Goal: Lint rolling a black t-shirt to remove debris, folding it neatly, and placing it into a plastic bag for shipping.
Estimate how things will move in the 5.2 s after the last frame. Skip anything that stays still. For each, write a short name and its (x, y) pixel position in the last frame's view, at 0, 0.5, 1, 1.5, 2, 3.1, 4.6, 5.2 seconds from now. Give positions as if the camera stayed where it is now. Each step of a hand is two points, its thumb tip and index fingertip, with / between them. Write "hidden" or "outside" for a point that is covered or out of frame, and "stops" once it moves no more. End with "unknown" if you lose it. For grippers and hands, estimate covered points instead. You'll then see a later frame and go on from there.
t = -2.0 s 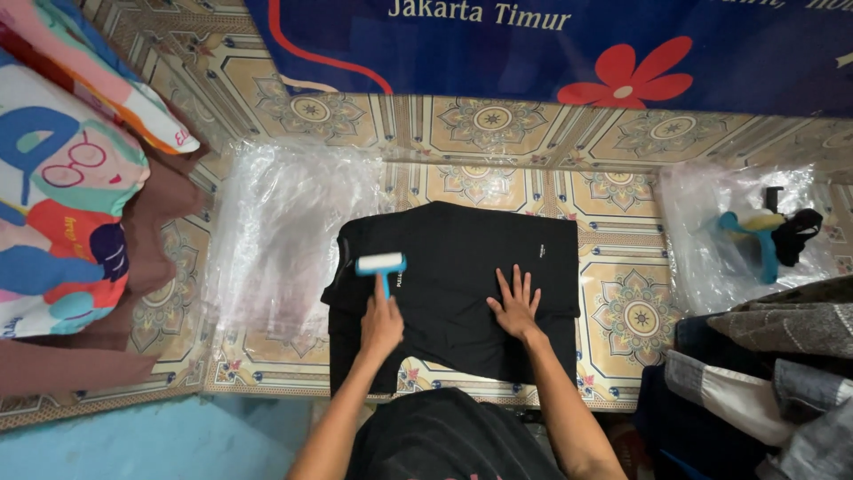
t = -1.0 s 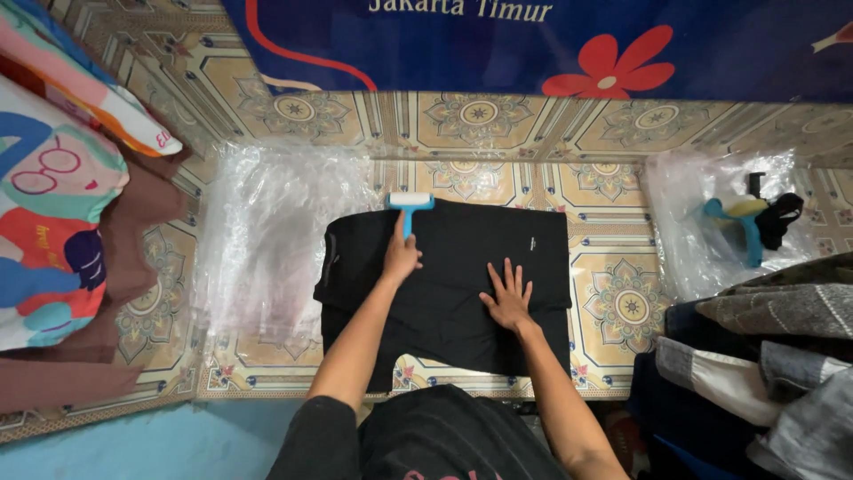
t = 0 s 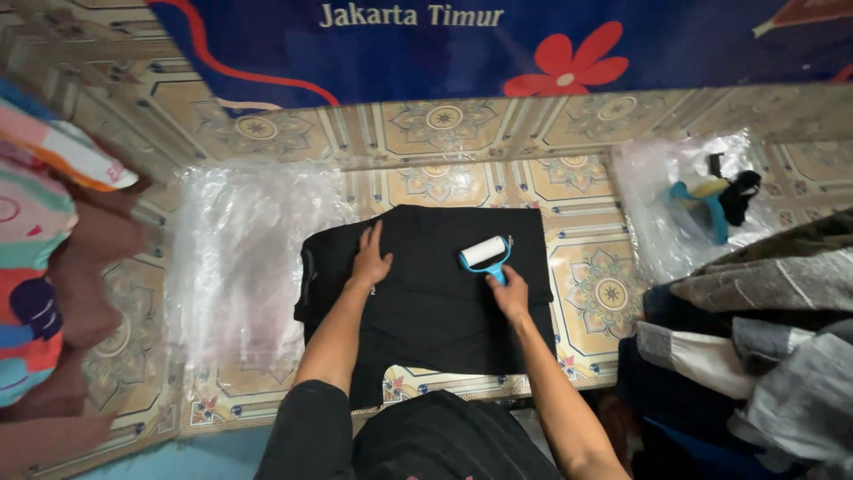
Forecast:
black t-shirt: (424, 291) (429, 296) (433, 312) (439, 322) (443, 325) (451, 309) (460, 316) (415, 159)
blue and white lint roller: (489, 259) (488, 244) (489, 262) (504, 264) (521, 242) (591, 234) (595, 241) (646, 131)
left hand: (389, 257)/(379, 222) (395, 283)/(393, 281) (392, 287)/(387, 273) (400, 304)/(387, 302) (405, 301)/(415, 288) (388, 284)/(381, 290) (409, 300)/(405, 303) (197, 85)/(183, 65)
right hand: (488, 278)/(497, 268) (490, 259)/(497, 248) (497, 275)/(516, 242) (523, 275)/(519, 260) (523, 254)/(529, 241) (596, 250)/(601, 243) (597, 262)/(608, 254) (617, 151)/(647, 130)

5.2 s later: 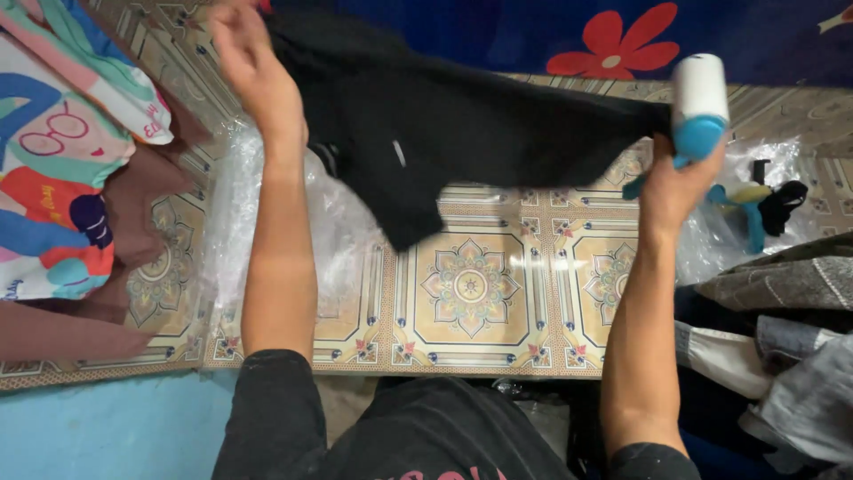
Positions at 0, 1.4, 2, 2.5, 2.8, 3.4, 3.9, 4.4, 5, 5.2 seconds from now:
black t-shirt: (453, 127) (447, 232) stops
blue and white lint roller: (694, 123) (556, 285) (554, 242) (532, 235) (505, 290) (489, 296) (480, 271) (452, 263) (437, 257) (435, 292)
left hand: (254, 28)/(244, 7) (427, 300)/(423, 270) (452, 297)/(457, 269) (450, 297)/(455, 269) (451, 297)/(456, 270) (446, 301)/(453, 273) (445, 291)/(448, 278) (461, 287)/(455, 288) (453, 288)/(449, 295) (438, 311)/(432, 314)
right hand: (661, 142)/(696, 121) (550, 306)/(571, 296) (551, 273)/(556, 249) (532, 266)/(537, 243) (519, 298)/(522, 292) (500, 298)/(502, 289) (490, 282)/(485, 267) (479, 275)/(474, 257) (507, 280)/(509, 259) (508, 282)/(510, 262)

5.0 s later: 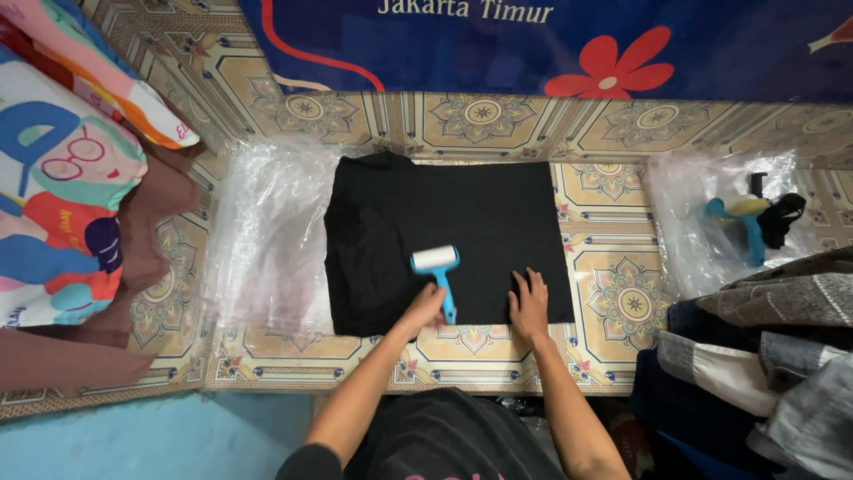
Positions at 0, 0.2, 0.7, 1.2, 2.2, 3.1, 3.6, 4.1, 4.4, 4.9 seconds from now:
blue and white lint roller: (437, 269) (435, 305) (405, 291) (382, 282) (343, 261) (397, 247) (404, 233) (455, 244) (463, 254) (518, 268)
left hand: (454, 300)/(450, 307) (439, 324)/(433, 327) (416, 310)/(405, 316) (383, 301)/(373, 306) (337, 271)/(333, 283) (402, 260)/(402, 265) (409, 245)/(411, 252) (456, 275)/(455, 270) (462, 320)/(466, 311) (461, 331)/(470, 329)
right hand: (507, 291)/(509, 270) (508, 293)/(510, 272) (507, 294)/(511, 273) (508, 292)/(511, 272) (508, 293)/(511, 273) (486, 294)/(493, 280) (455, 297)/(455, 283) (467, 274)/(473, 253) (467, 273)/(466, 253) (525, 285)/(527, 266)

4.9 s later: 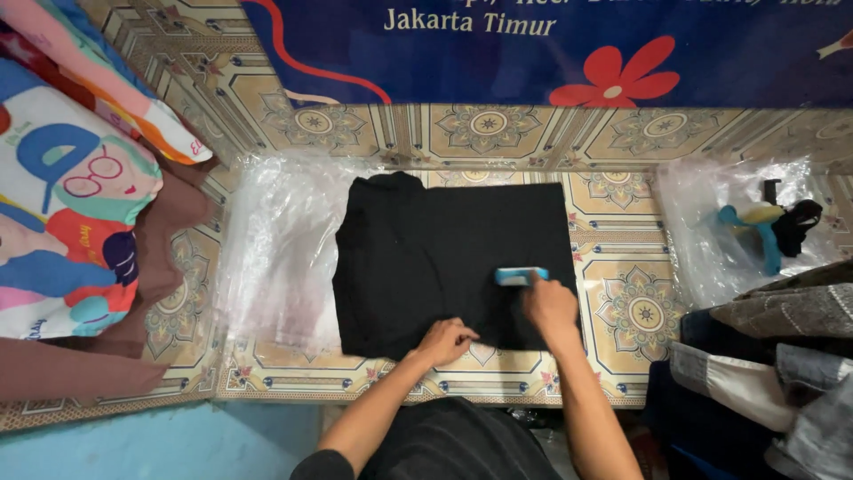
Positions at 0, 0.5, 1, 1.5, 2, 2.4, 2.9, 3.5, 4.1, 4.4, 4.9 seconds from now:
black t-shirt: (454, 267) (452, 277) (448, 288) (452, 302) stops
blue and white lint roller: (522, 277) (536, 272) (543, 263) (557, 240) (520, 272) (512, 249) (471, 237) (433, 256) (397, 265) (395, 285) (371, 237)
left hand: (467, 341)/(476, 339) (463, 318)/(467, 288) (449, 329)/(428, 287) (451, 320)/(438, 280) (451, 321)/(437, 280) (449, 322)/(436, 282) (443, 323)/(433, 283) (401, 300)/(400, 283) (378, 289)/(377, 294) (403, 296)/(406, 300) (378, 251)/(381, 257)
right hand: (530, 294)/(532, 276) (547, 283)/(552, 271) (546, 307)/(555, 280) (559, 267)/(565, 247) (532, 283)/(531, 266) (528, 269)/(524, 248) (488, 265)/(482, 240) (462, 273)/(445, 250) (409, 294)/(403, 268) (433, 295)/(425, 284) (461, 308)/(462, 276)

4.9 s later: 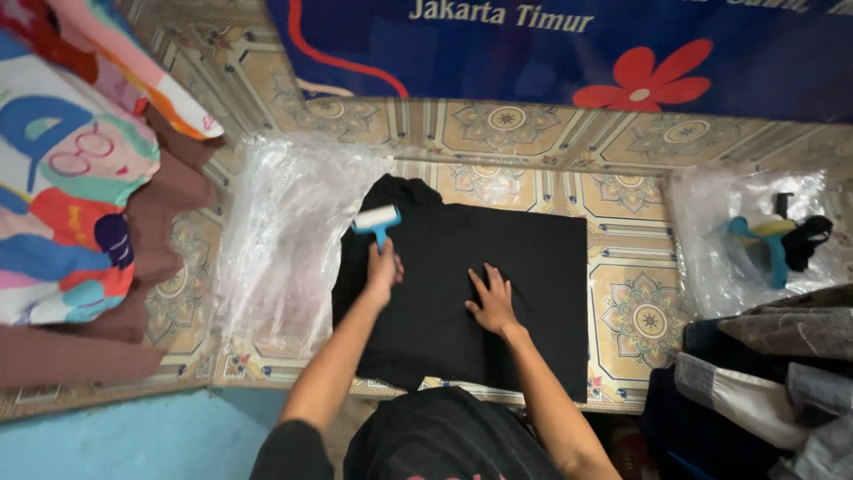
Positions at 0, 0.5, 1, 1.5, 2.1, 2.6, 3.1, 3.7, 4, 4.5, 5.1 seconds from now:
blue and white lint roller: (378, 225) (417, 199) (447, 249) (499, 240) (602, 273) (602, 273) (602, 273) (602, 273) (604, 274) (539, 266) (559, 265)
left hand: (387, 240)/(389, 247) (418, 218)/(415, 220) (451, 284)/(448, 271) (420, 278)/(419, 276) (414, 284)/(413, 279) (420, 243)/(410, 226) (420, 210)/(423, 196) (408, 267)/(412, 243) (424, 291)/(423, 268) (452, 304)/(455, 279) (448, 308)/(452, 282)
right hand: (468, 302)/(471, 270) (469, 303)/(473, 271) (448, 280)/(451, 266) (515, 263)/(513, 249) (578, 293)/(586, 273) (520, 253)/(525, 231) (544, 225)/(539, 208) (567, 283)/(565, 271) (596, 300)/(624, 285) (552, 299)/(553, 273) (572, 280)/(574, 265)

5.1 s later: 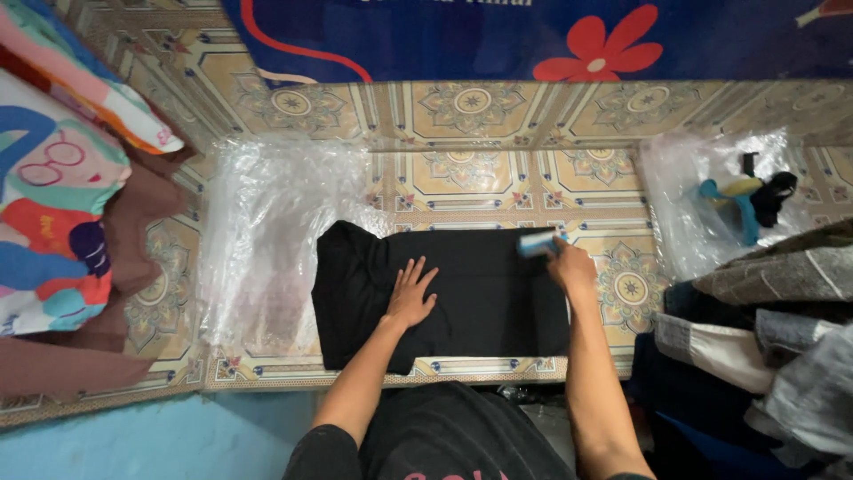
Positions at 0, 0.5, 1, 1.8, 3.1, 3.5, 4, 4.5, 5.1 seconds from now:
blue and white lint roller: (541, 244) (523, 247) (511, 249) (477, 249) (482, 248) (482, 248) (485, 249) (413, 251) (401, 259)
left hand: (434, 295)/(435, 270) (432, 299)/(434, 274) (431, 301)/(434, 275) (374, 251)/(354, 235) (338, 214)/(326, 221) (397, 261)/(380, 236) (379, 294)/(380, 294) (397, 279)/(395, 283) (413, 270)/(409, 271)
right hand: (552, 257)/(553, 241) (548, 264)/(539, 240) (538, 270)/(523, 245) (506, 267)/(494, 243) (511, 266)/(501, 243) (511, 265)/(499, 243) (513, 265)/(505, 248) (424, 273)/(424, 252) (464, 276)/(465, 259)

